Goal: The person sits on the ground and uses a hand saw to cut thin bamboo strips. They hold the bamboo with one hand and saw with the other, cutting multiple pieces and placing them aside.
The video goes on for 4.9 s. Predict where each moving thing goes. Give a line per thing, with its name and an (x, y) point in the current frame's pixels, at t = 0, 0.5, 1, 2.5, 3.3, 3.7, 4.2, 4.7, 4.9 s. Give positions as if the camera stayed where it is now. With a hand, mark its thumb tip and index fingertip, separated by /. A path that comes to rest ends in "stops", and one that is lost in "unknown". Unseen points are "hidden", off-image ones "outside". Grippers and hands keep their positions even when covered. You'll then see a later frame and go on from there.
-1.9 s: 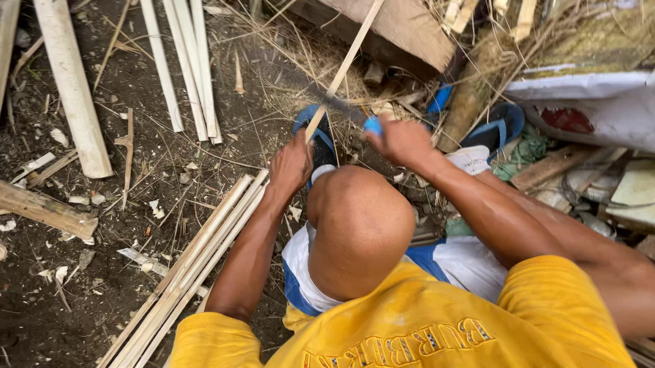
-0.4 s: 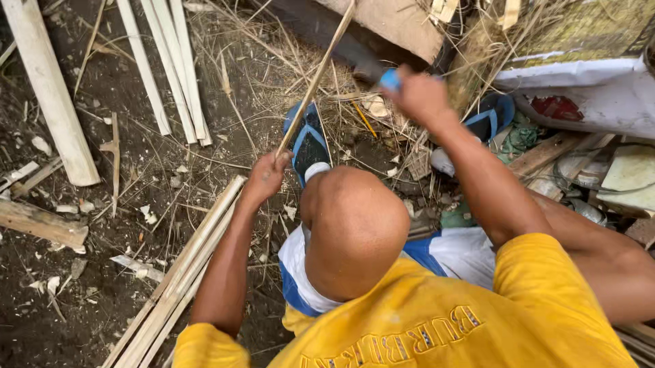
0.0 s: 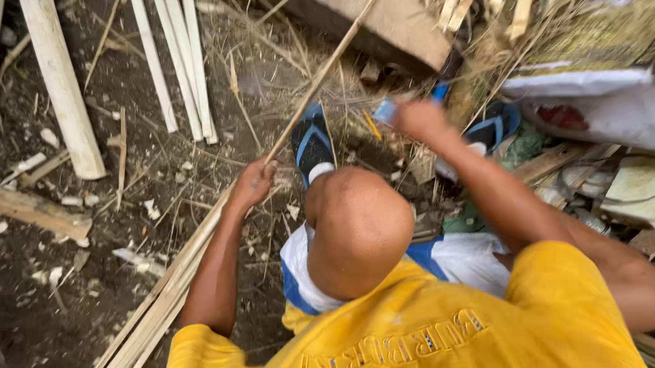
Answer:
machete with blue handle: (363, 107) (382, 38) (387, 46) (360, 72) (332, 86) (406, 31) (405, 35) (314, 135) (442, 22)
long thin bamboo strip: (307, 100) (238, 166) (211, 120) (317, 112) (318, 111) (315, 112) (304, 126) (320, 107) (309, 124)
left hand: (275, 161)/(278, 167) (294, 120)/(304, 119) (269, 80)/(266, 67) (300, 157)/(301, 166) (293, 160)/(287, 162) (291, 169)/(286, 173) (274, 179)/(262, 175) (294, 158)/(284, 161) (276, 179)/(272, 184)
right hand: (385, 118)/(399, 114) (394, 74)/(416, 74) (402, 100)/(417, 109) (384, 99)/(404, 97) (370, 120)/(390, 113) (412, 65)/(437, 69) (417, 73)/(438, 72) (374, 135)/(393, 125) (441, 54)/(463, 61)

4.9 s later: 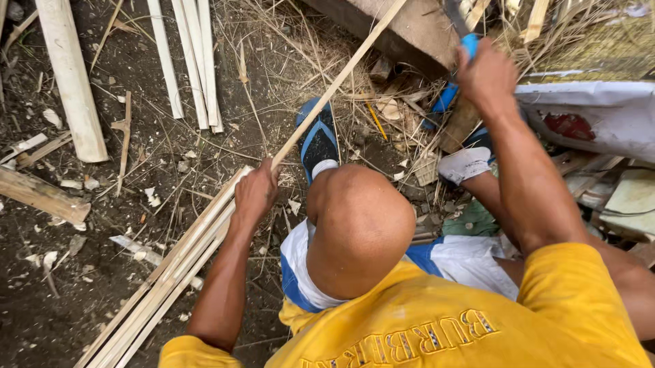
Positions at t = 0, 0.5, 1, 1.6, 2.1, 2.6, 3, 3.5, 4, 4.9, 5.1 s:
machete with blue handle: (457, 20) (359, 105) (396, 48) (413, 31) (472, 22) (452, 26) (394, 47) (411, 47) (417, 52) (407, 43) (410, 46)
long thin bamboo strip: (312, 114) (332, 98) (338, 93) (319, 106) (310, 117) (313, 118) (336, 106) (333, 106) (322, 112) (337, 96) (342, 85)
left hand: (275, 168)/(269, 172) (307, 143)/(302, 156) (339, 106)/(336, 106) (290, 161)/(292, 135) (276, 167)/(269, 165) (280, 167)/(276, 171) (304, 149)/(303, 149) (287, 154)/(291, 143) (273, 174)/(273, 162) (310, 142)/(302, 120) (328, 108)/(329, 95)
right hand: (453, 53)/(474, 62) (389, 119)/(404, 115) (409, 86)/(428, 90) (426, 64)/(449, 66) (463, 36)/(484, 45) (455, 55)/(474, 63) (409, 94)/(430, 93) (428, 90)/(451, 89) (430, 99)/(450, 95) (428, 87)/(448, 88) (421, 90)/(439, 96)

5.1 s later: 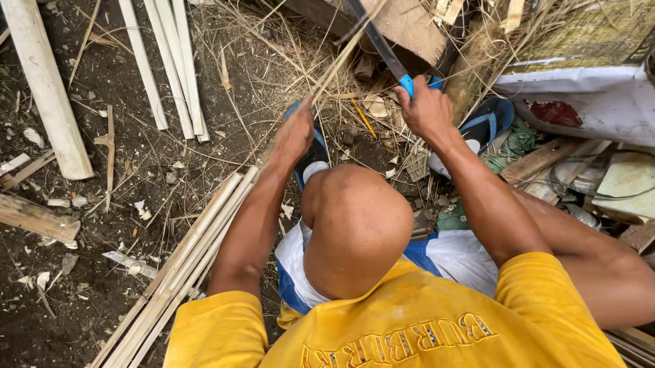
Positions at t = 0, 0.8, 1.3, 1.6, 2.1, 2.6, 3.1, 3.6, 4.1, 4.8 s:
machete with blue handle: (381, 46) (318, 76) (395, 32) (333, 71) (374, 38) (349, 75) (439, 19) (390, 42) (296, 120) (302, 129)
long thin bamboo strip: (319, 90) (312, 109) (302, 114) (294, 111) (297, 110) (305, 103) (306, 125) (332, 102) (323, 104) (325, 109)
left hand: (308, 114)/(308, 101) (292, 150)/(291, 164) (281, 173)/(271, 170) (276, 160)/(260, 148) (271, 163)/(278, 165) (283, 152)/(289, 159) (263, 192)/(257, 186) (322, 111)/(328, 128) (291, 149)/(298, 164) (297, 153)/(298, 168)
right hand: (397, 88)/(415, 92) (362, 118)/(380, 110) (408, 71)/(430, 72) (359, 124)/(378, 115) (393, 77)/(415, 76) (371, 101)/(394, 96) (432, 52)/(450, 57) (397, 83)/(413, 86) (372, 126)/(382, 104) (365, 137)/(376, 124)

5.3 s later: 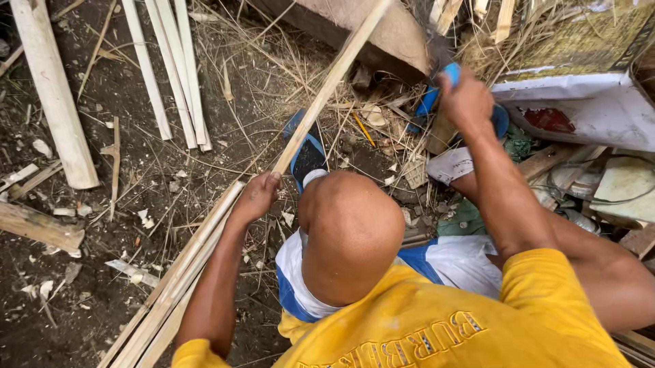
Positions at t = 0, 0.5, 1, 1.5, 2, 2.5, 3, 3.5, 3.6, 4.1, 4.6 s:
machete with blue handle: (438, 46) (382, 59) (370, 112) (299, 137) (299, 136) (383, 40) (310, 95) (292, 104) (290, 101) (322, 91) (350, 64)
long thin bamboo strip: (312, 112) (313, 110) (307, 108) (322, 101) (320, 102) (298, 121) (246, 228) (190, 360) stops
bundle of long bamboo strips: (176, 278) (176, 278) (176, 278) (176, 278) (176, 278) (176, 278) (176, 278) (176, 278) (176, 278) (119, 345) (133, 307)
left hand: (278, 170)/(279, 185) (284, 164)/(282, 169) (276, 160)/(271, 154) (294, 152)/(290, 148) (299, 147)/(300, 153) (300, 131)/(285, 111) (271, 192)/(266, 189) (230, 193)/(202, 197) (220, 180)/(219, 179) (250, 181)/(247, 176) (268, 75)/(286, 51)
right hand: (441, 80)/(459, 79) (401, 93)/(422, 85) (394, 131)/(406, 126) (359, 155)/(372, 143) (357, 160)/(368, 145) (394, 74)/(409, 80) (344, 131)/(356, 131) (330, 139)/(345, 141) (332, 139)/(347, 142) (343, 127)/(356, 136) (372, 119)/(378, 132)

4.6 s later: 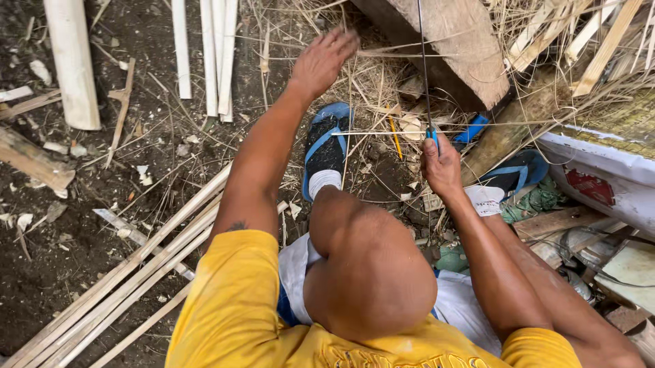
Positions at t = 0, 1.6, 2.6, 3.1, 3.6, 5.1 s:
machete with blue handle: (425, 77) (541, 93) (526, 61) (435, 76) (358, 52) (451, 71)
pale flat bamboo strip: (229, 51) (229, 51) (229, 51) (229, 51) (229, 51) (438, 77)
left hand: (330, 56)/(358, 37) outside unknown
right hand: (427, 141)/(427, 154) (488, 151)/(478, 144) (486, 132)/(470, 138) (434, 142)/(439, 148) (377, 118)/(388, 122) (454, 131)/(467, 127)

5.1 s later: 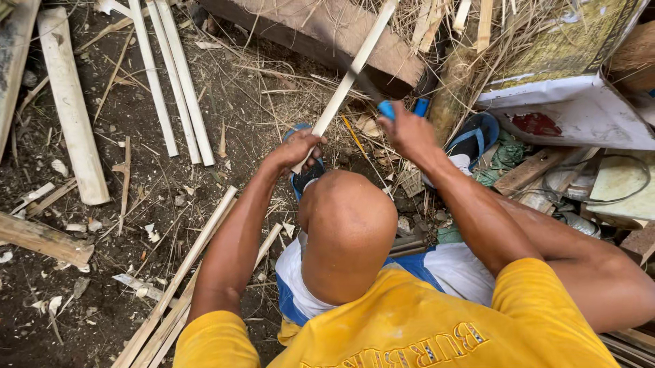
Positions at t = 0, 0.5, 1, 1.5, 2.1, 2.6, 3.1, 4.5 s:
machete with blue handle: (358, 74) (364, 46) (352, 52) (289, 127) (363, 43) (362, 48) (374, 38) (346, 47)
pale flat bamboo strip: (348, 82) (347, 76) (339, 88) (346, 69) (334, 79) (327, 91) (314, 118) (329, 101)
left hand: (319, 137)/(323, 143) (302, 166)/(306, 177) (302, 161)/(310, 169) (298, 159)/(299, 172) (294, 150)/(302, 162) (280, 164)/(286, 168) (229, 172)/(252, 176) (301, 177)/(302, 191)
right hand: (382, 119)/(394, 113) (391, 85)/(409, 86) (382, 97)/(400, 102) (378, 91)/(396, 87) (383, 91)/(395, 100) (377, 85)/(393, 101) (400, 87)/(422, 78) (382, 110)/(398, 101)

